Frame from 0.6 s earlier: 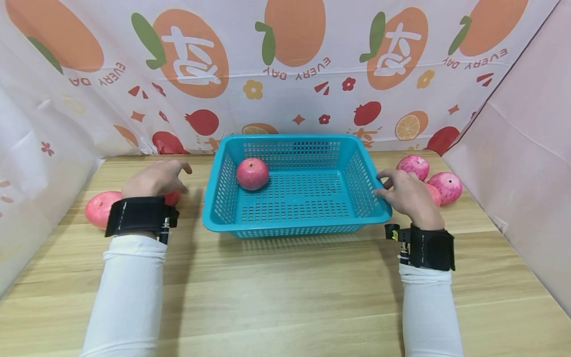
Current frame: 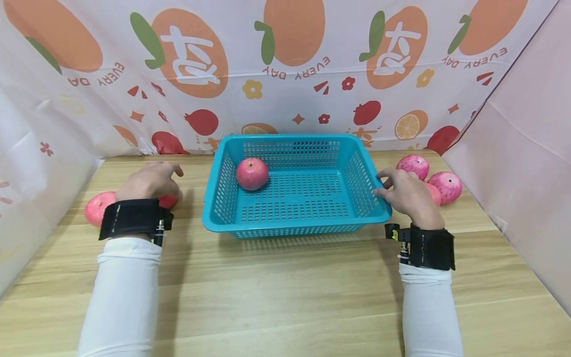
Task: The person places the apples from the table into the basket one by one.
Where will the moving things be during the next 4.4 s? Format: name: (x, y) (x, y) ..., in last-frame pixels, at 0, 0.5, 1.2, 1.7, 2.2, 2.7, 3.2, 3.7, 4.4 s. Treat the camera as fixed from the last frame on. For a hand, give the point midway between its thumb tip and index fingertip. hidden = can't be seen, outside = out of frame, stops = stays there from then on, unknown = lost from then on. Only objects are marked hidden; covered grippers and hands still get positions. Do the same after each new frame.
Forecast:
red apple: (164, 194) (164, 194) (166, 196) (164, 195) (163, 195) (165, 195) (163, 196) (163, 196) (176, 164)
left hand: (164, 186) (158, 188) (162, 193) (163, 194) (162, 195) (162, 194) (162, 195) (162, 195) (169, 163)

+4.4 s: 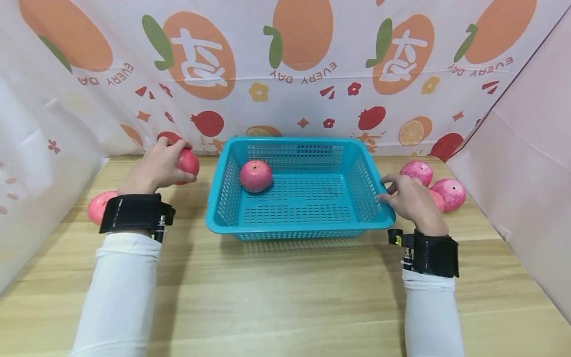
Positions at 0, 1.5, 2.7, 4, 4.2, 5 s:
red apple: (182, 165) (202, 146) (227, 139) (252, 140) (257, 140) (268, 143)
left hand: (175, 163) (197, 144) (221, 138) (247, 142) (251, 142) (262, 146)

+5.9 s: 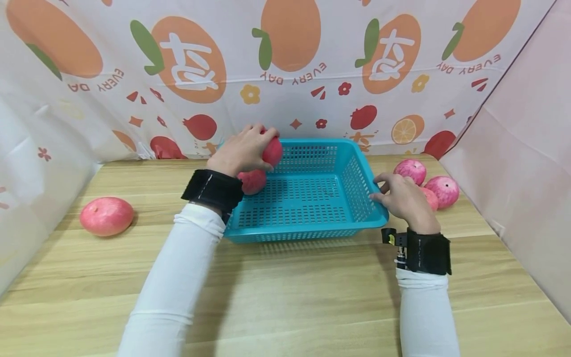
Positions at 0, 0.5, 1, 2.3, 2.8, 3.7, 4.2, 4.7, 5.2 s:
red apple: (267, 151) (269, 154) (270, 156) (278, 162) (281, 168) (283, 178) stops
left hand: (261, 154) (264, 156) (266, 158) (275, 164) (278, 168) (276, 176) stops

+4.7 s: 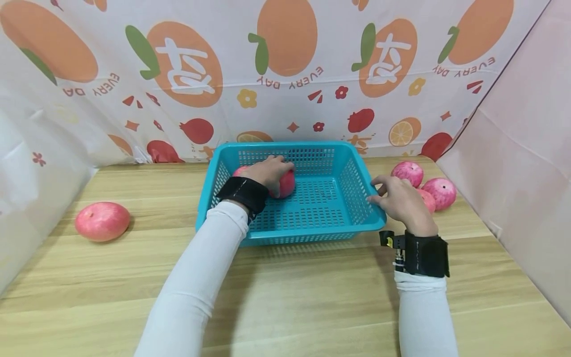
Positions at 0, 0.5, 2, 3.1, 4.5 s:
left hand: (271, 182) (271, 182) (262, 163) (240, 155) (208, 156)

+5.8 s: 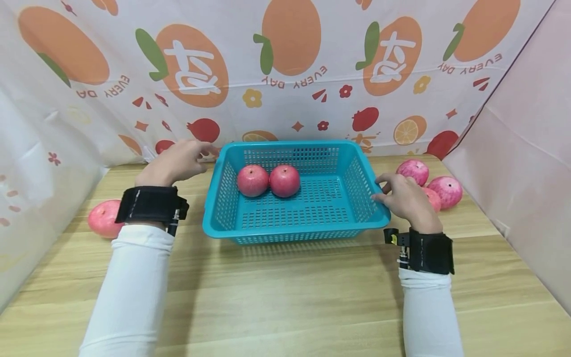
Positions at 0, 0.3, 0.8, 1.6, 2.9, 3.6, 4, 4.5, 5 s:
red apple: (113, 218) (113, 218) (113, 218) (113, 218) (113, 218) (113, 218) (127, 215) (132, 215) (132, 213)
left hand: (195, 161) (189, 165) (179, 170) (168, 178) (138, 190) (124, 204) (129, 206) (133, 208) (133, 208)

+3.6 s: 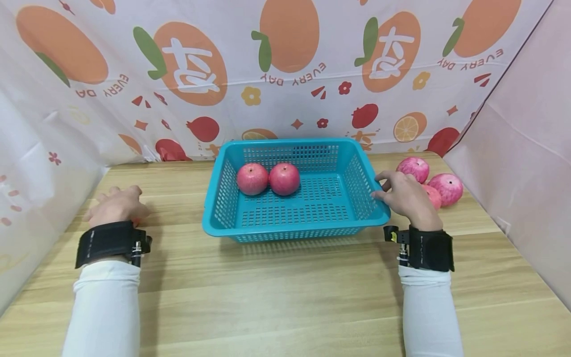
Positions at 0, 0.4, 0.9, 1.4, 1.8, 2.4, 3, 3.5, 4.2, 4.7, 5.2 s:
red apple: (117, 214) (126, 213) (131, 213) (132, 211) (132, 211) (137, 199) (150, 185) (159, 176) (171, 167) (179, 161) (188, 156)
left hand: (124, 203) (129, 205) (133, 207) (133, 207) (134, 206) (138, 195) (147, 179) (152, 170) (162, 162) (171, 157) (179, 153)

